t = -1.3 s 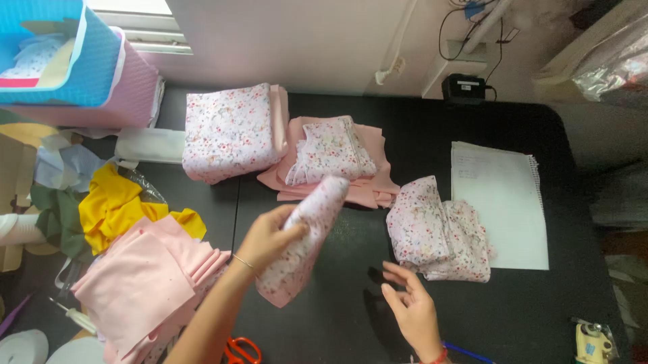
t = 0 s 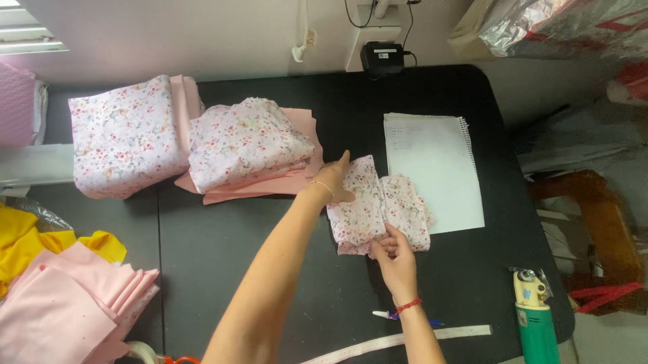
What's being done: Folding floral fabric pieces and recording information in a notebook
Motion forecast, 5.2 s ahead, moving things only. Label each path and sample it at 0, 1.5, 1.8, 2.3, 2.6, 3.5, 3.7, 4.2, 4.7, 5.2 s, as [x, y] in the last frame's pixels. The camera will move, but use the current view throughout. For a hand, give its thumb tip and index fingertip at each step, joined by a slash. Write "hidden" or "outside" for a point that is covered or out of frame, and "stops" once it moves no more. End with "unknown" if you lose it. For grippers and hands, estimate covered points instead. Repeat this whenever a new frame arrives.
folded floral fabric pieces: [356, 205] [278, 306] [269, 311] [250, 319] [261, 318] [253, 319] [250, 315] [253, 316] [265, 327] [260, 325]
left hand: [351, 201]/[346, 150] [298, 344]/[281, 307] [295, 345]/[280, 299] [270, 355]/[271, 306] [234, 307]/[248, 296] [250, 327]/[254, 326] [254, 328]/[256, 334] [258, 331]/[261, 342] outside outside
right hand: [374, 244]/[386, 225] [316, 311]/[326, 292] [305, 317]/[311, 293] [293, 328]/[296, 295] [296, 333]/[295, 307] [270, 338]/[270, 332] [259, 343]/[259, 338] [285, 332]/[285, 335] [331, 330]/[330, 332] [404, 324]/[416, 308]

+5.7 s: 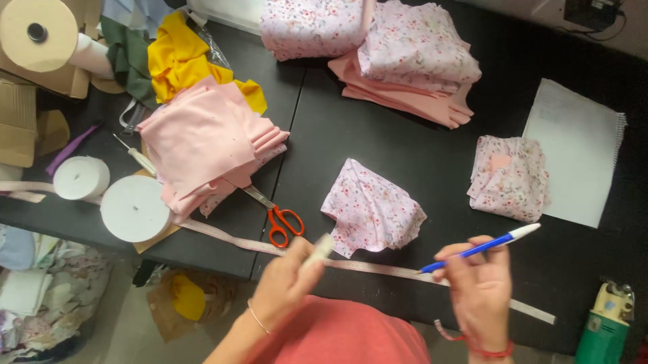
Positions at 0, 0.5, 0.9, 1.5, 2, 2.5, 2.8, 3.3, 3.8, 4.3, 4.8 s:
blue pen with white cap: [479, 249] [456, 305] [455, 293] [465, 303] [457, 288] [459, 284] [458, 282] [469, 289] [396, 312] [416, 252] [441, 234]
roll of masking tape: [318, 253] [369, 292] [371, 294] [363, 279] [370, 285] [372, 282] [372, 282] [370, 274] [338, 259] [269, 193] [275, 190]
left hand: [320, 265]/[312, 266] [365, 300]/[358, 305] [367, 303]/[359, 306] [360, 288]/[352, 293] [368, 296]/[359, 300] [369, 293]/[361, 297] [371, 294]/[360, 298] [367, 285]/[359, 291] [361, 269]/[355, 246] [291, 192]/[295, 169] [344, 247]/[330, 241]
right hand: [453, 257]/[471, 243] [380, 286]/[390, 306] [384, 272]/[392, 295] [396, 272]/[406, 288] [385, 266]/[389, 291] [386, 264]/[393, 288] [385, 265]/[391, 289] [410, 260]/[409, 276] [379, 263]/[375, 268] [396, 230]/[398, 230] [427, 230]/[439, 226]

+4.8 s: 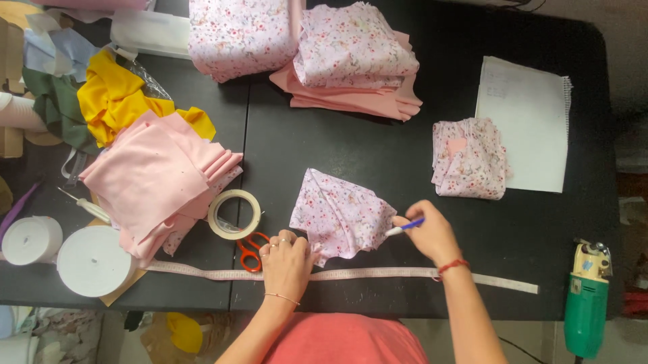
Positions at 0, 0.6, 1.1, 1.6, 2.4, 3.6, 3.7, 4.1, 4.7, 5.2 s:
folded floral fabric pieces: [340, 214] [344, 205] [314, 192] [349, 205] [332, 205] [349, 135] stops
floral fabric pieces with pink patch: [470, 158] [470, 158] [470, 158] [470, 158] [470, 158] [444, 165] [424, 178] [370, 210] [359, 214] [350, 221]
blue pen with white cap: [407, 225] [441, 236] [467, 234] [467, 234] [467, 234] [467, 234] [467, 234] [467, 234] [456, 234] [398, 234]
left hand: [318, 254]/[302, 252] [329, 239]/[344, 218] [260, 175]/[266, 162] [338, 227]/[325, 220] [330, 243]/[325, 233] [431, 195]/[400, 176] [412, 194]/[384, 171] [347, 231]/[349, 231] [351, 240]/[343, 236] [293, 201]/[298, 202]
right hand: [396, 221]/[408, 216] [438, 239]/[451, 227] [400, 212]/[400, 203] [390, 212]/[393, 208] [389, 207]/[387, 203] [447, 182]/[440, 171] [406, 210]/[405, 200] [418, 247]/[419, 238] [443, 236]/[456, 231] [380, 228]/[375, 214]

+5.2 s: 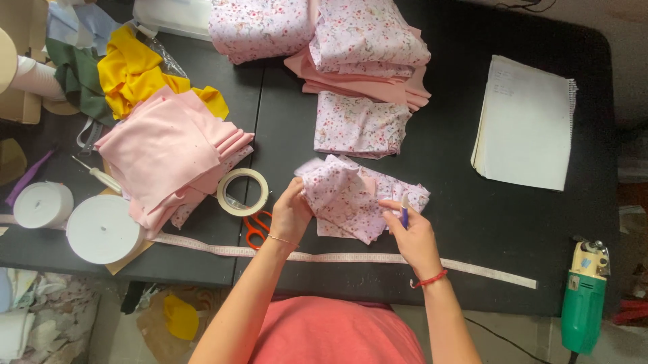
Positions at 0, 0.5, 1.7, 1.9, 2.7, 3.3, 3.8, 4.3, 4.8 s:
blue pen with white cap: [405, 214] [369, 200] [406, 240] [427, 238] [437, 261] [431, 244] [429, 247] [382, 297] [381, 285]
roll of masking tape: [243, 191] [243, 191] [243, 191] [243, 191] [335, 267] [345, 270] [344, 271] [329, 248] [329, 244]
left hand: [303, 182]/[308, 183] [334, 201]/[334, 194] [296, 245]/[292, 236] [256, 225]/[247, 208] [330, 274]/[315, 281] [340, 282]/[326, 289] [339, 285]/[324, 290] [331, 258]/[318, 271] [331, 245]/[334, 244]
right hand: [386, 212]/[382, 200] [339, 204]/[345, 203] [394, 249]/[398, 245] [427, 229]/[411, 230] [369, 260]/[384, 273] [366, 238]/[377, 261] [366, 240]/[378, 267] [352, 251]/[348, 238] [353, 240]/[350, 246]

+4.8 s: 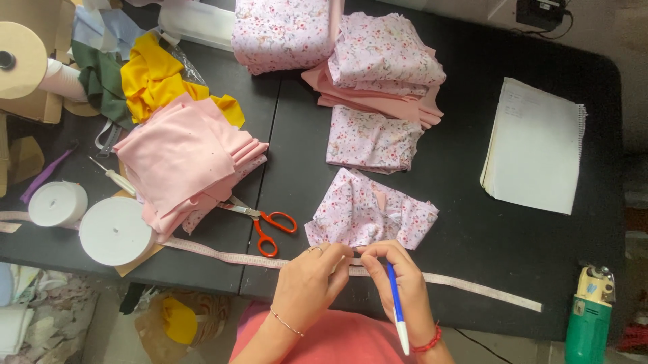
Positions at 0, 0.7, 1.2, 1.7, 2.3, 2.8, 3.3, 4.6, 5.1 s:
floral fabric pieces with pink patch: [372, 212] [372, 212] [379, 211] [384, 213] [384, 130] [404, 142] [379, 135] [370, 136] [370, 136]
blue pen with white cap: [397, 305] [367, 231] [455, 255] [457, 227] [470, 147] [499, 142] [397, 153] [586, 282] [531, 215]
roll of masking tape: [339, 258] [257, 197] stops
white spiral notebook: [534, 146] [534, 146] [534, 146] [534, 146] [534, 146] [534, 146] [534, 146] [486, 241] [481, 234]
left hand: [343, 260]/[346, 258] [287, 206]/[284, 182] [334, 247]/[324, 247] [353, 208]/[335, 210] [342, 124]/[319, 122] [350, 156]/[332, 119] [365, 178]/[359, 130] [410, 228]/[430, 213] [425, 224]/[448, 205]
right hand: [366, 257]/[362, 262] [361, 222]/[366, 218] [438, 237]/[447, 239] [434, 227]/[431, 225] [442, 145]/[453, 143] [469, 145]/[485, 137] [386, 159]/[390, 128] [572, 283]/[569, 286] [495, 215]/[502, 214]

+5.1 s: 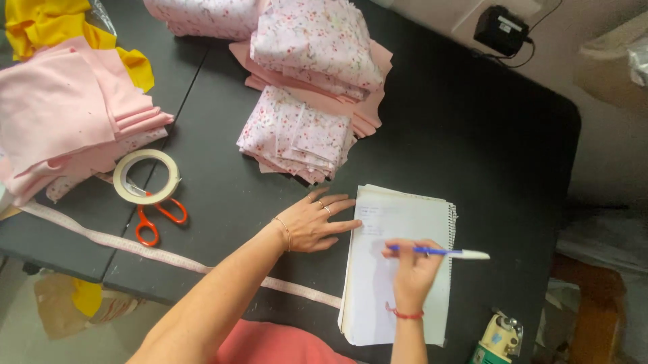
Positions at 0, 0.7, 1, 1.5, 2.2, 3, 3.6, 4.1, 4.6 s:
blue pen with white cap: [437, 251] [400, 244] [398, 243] [398, 244] [402, 247] [414, 248] [415, 249] [409, 249] [405, 248]
right hand: [403, 244]/[411, 244] [361, 212]/[362, 231] [361, 211]/[361, 230] [364, 213]/[363, 232] [366, 217]/[364, 230] [382, 216]/[378, 231] [383, 217]/[380, 229] [375, 214]/[373, 233] [373, 213]/[369, 232]

